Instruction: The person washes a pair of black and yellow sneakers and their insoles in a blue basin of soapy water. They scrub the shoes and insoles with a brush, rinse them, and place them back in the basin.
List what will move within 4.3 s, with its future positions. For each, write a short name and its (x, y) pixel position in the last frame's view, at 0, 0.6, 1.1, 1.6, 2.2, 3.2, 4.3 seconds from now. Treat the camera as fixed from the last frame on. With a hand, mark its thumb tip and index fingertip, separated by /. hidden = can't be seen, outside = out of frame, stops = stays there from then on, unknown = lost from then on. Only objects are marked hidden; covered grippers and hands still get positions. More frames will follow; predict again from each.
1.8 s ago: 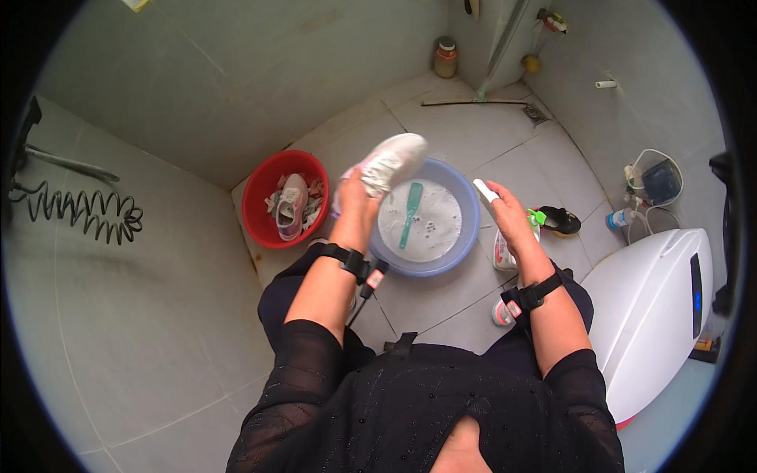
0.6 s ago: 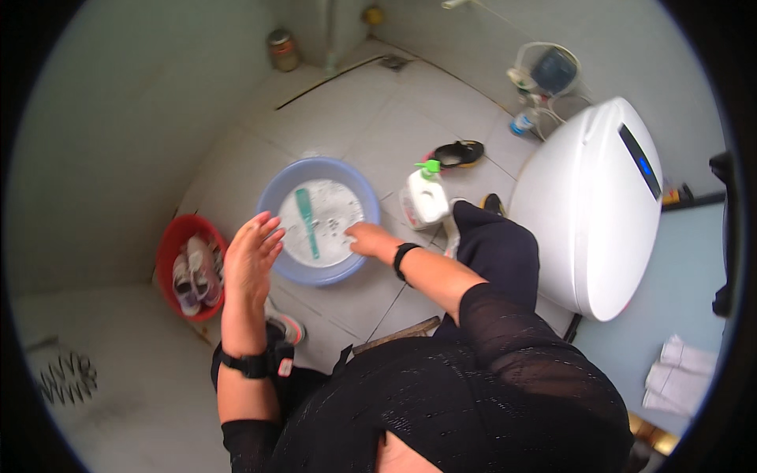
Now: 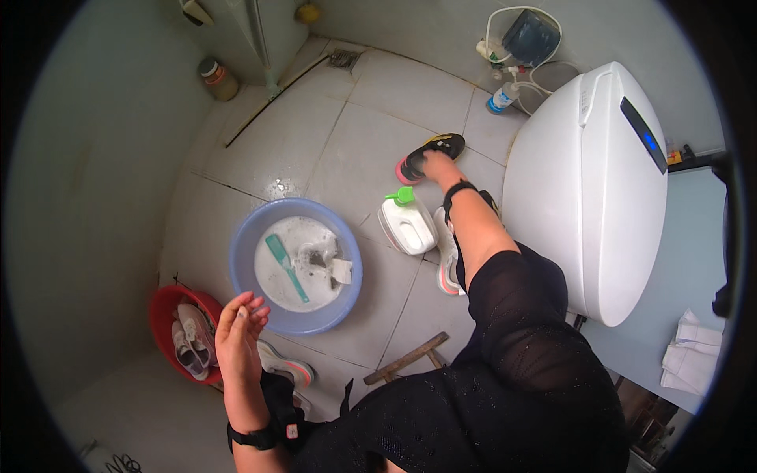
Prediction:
black, yellow and pink sneaker: (431, 157) (435, 147) (282, 235) (302, 263) (306, 252) (308, 252) (295, 274)
left hand: (241, 309)/(248, 293) (241, 309)/(247, 294) (206, 332)/(211, 314) (201, 365)/(203, 345) (213, 368)/(213, 348) (210, 364)/(208, 344) (227, 360)/(226, 340)
right hand: (427, 161)/(424, 153) (434, 145)/(437, 143) (308, 230)/(299, 223) (325, 287)/(319, 279) (323, 262)/(325, 257) (326, 253)/(322, 248) (296, 276)/(316, 250)

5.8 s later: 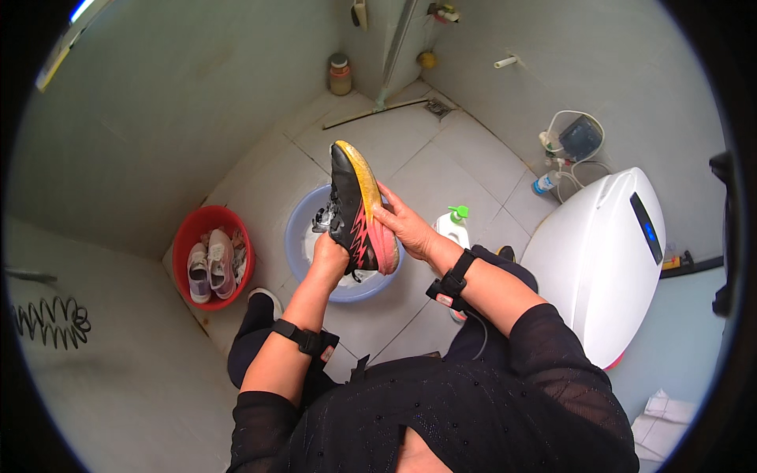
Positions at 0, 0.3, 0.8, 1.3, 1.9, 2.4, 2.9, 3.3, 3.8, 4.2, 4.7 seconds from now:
black, yellow and pink sneaker: (358, 210) (360, 209) (352, 208) (348, 209) (342, 214) (344, 217) (343, 214) (345, 206) stops
left hand: (359, 232)/(356, 220) (367, 218)/(372, 214) (352, 206)/(359, 206) (347, 200)/(358, 200) (339, 202)/(349, 194) (339, 199)/(350, 194) (346, 218)/(345, 213) (352, 215)/(359, 212) (345, 212)/(349, 208) (354, 212)/(346, 193) (360, 215)/(356, 193)
right hand: (374, 208)/(372, 184) (374, 205)/(375, 181) (364, 205)/(364, 180) (364, 214)/(364, 180) (358, 217)/(355, 182) (359, 215)/(356, 184) (363, 206)/(357, 180) (363, 205)/(357, 177) (360, 210)/(355, 179) (361, 208)/(352, 175) (362, 204)/(353, 176)

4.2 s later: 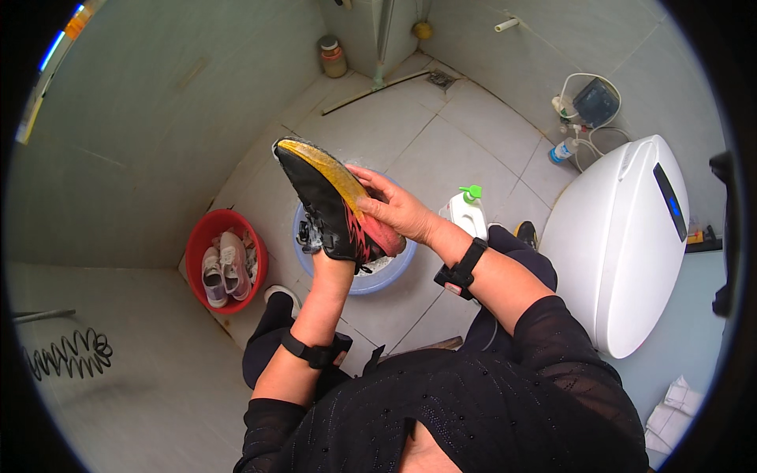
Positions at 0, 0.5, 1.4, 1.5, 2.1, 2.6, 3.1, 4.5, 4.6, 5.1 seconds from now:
black, yellow and pink sneaker: (335, 203) (337, 204) (339, 209) (343, 209) (367, 194) (400, 144) (375, 167) (380, 252) stops
green and gray insole: hidden hidden hidden hidden (348, 243) (338, 234) stops
left hand: (352, 208)/(344, 188) (359, 211)/(353, 187) (361, 210)/(351, 186) (354, 202)/(354, 187) (337, 239)/(342, 226) (328, 253)/(323, 245) (314, 225)/(308, 219) (315, 246)/(318, 237) (315, 247)/(319, 238) (316, 268)/(322, 254)
right hand: (358, 205)/(347, 168) (359, 200)/(349, 168) (354, 207)/(348, 174) (357, 205)/(352, 177) (375, 193)/(391, 155) (411, 144)/(423, 124) (390, 162)/(392, 146) (511, 244)/(503, 245) (518, 241)/(510, 241) (631, 249)/(621, 229)

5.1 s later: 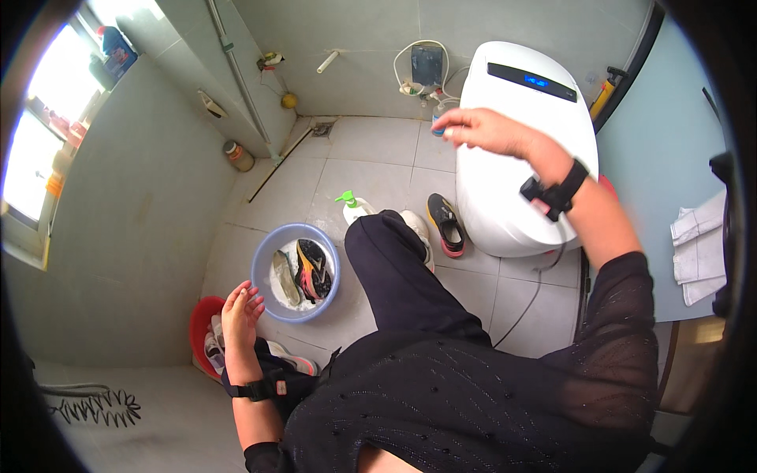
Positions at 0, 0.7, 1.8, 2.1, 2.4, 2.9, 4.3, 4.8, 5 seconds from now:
black, yellow and pink sneaker: (446, 225) (447, 222) (226, 249) (219, 271) (227, 252) (236, 248) (247, 254) (236, 259) (237, 259)
left hand: (243, 290)/(247, 283) (287, 302)/(290, 299) (209, 269)/(236, 243) (205, 285)/(228, 260) (221, 266)/(219, 252) (243, 265)/(217, 258) (250, 268)/(225, 259) (236, 269)/(225, 262) (235, 268)/(227, 259)
right hand: (445, 143)/(434, 138) (445, 243)/(452, 242) (271, 266)/(266, 258) (255, 274)/(251, 270) (250, 263)/(238, 257) (244, 261)/(237, 258) (247, 266)/(241, 252) (241, 262)/(238, 256) (247, 264)/(247, 260)

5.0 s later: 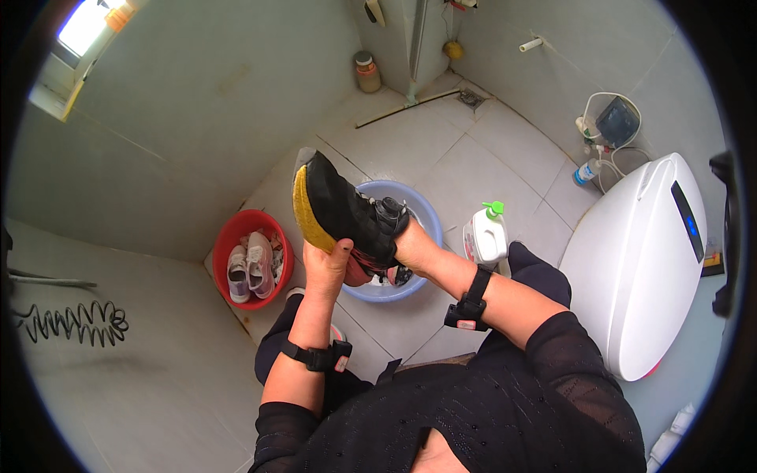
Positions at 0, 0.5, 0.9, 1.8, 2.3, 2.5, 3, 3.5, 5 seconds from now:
black, yellow and pink sneaker: (396, 276) (396, 276) (396, 276) (396, 276) (396, 276) (396, 276) (396, 276) hidden (404, 244)
black, yellow and pink sneaker: (347, 218) (350, 213) (342, 215) (250, 231) (264, 226) (279, 237) (303, 230) (357, 231) (348, 225)
green and gray insole: hidden hidden hidden (396, 236) (406, 211) (402, 217) (359, 213) stops
left hand: (350, 240)/(331, 210) (356, 235)/(329, 209) (340, 232)/(317, 208) (227, 236)/(243, 214) (238, 246)/(262, 215) (257, 238)/(287, 215) (269, 234)/(315, 215) (322, 225)/(353, 222) (315, 264)/(313, 246)
right hand: (363, 237)/(359, 226) (358, 239)/(352, 216) (369, 247)/(358, 236) (410, 244)/(410, 243) (412, 222)/(416, 220) (405, 227)/(411, 228) (379, 231)/(370, 216) (381, 249)/(372, 194) (392, 255)/(387, 236)

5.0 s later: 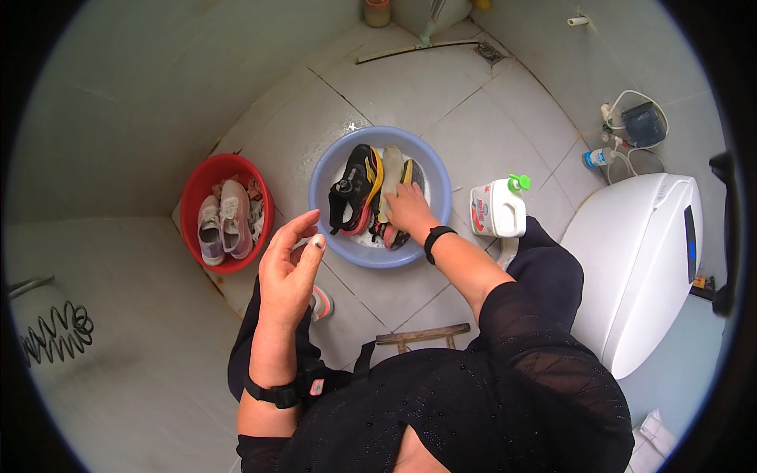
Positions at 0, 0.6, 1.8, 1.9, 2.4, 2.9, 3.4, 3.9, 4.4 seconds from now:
black, yellow and pink sneaker: (408, 203) (403, 203) (394, 182) (396, 185) stops
black, yellow and pink sneaker: (356, 189) (356, 189) (356, 189) (356, 189) (345, 176) (362, 170) (403, 185) (383, 189) (418, 182)
left hand: (319, 241)/(314, 214) (327, 244)/(322, 221) (333, 261)/(327, 234) (337, 261)/(330, 232) (325, 254)/(319, 227) (316, 249)/(309, 221) (304, 236)/(299, 211) (312, 237)/(307, 212) (316, 240)/(312, 214)
right hand: (391, 213)/(387, 191) (389, 210)/(422, 199) (393, 190)/(412, 174) (398, 189)/(412, 180) (350, 218)/(350, 209) (379, 206)/(382, 195) (447, 179)/(427, 184) (405, 215)/(409, 177) (422, 203)/(437, 183)

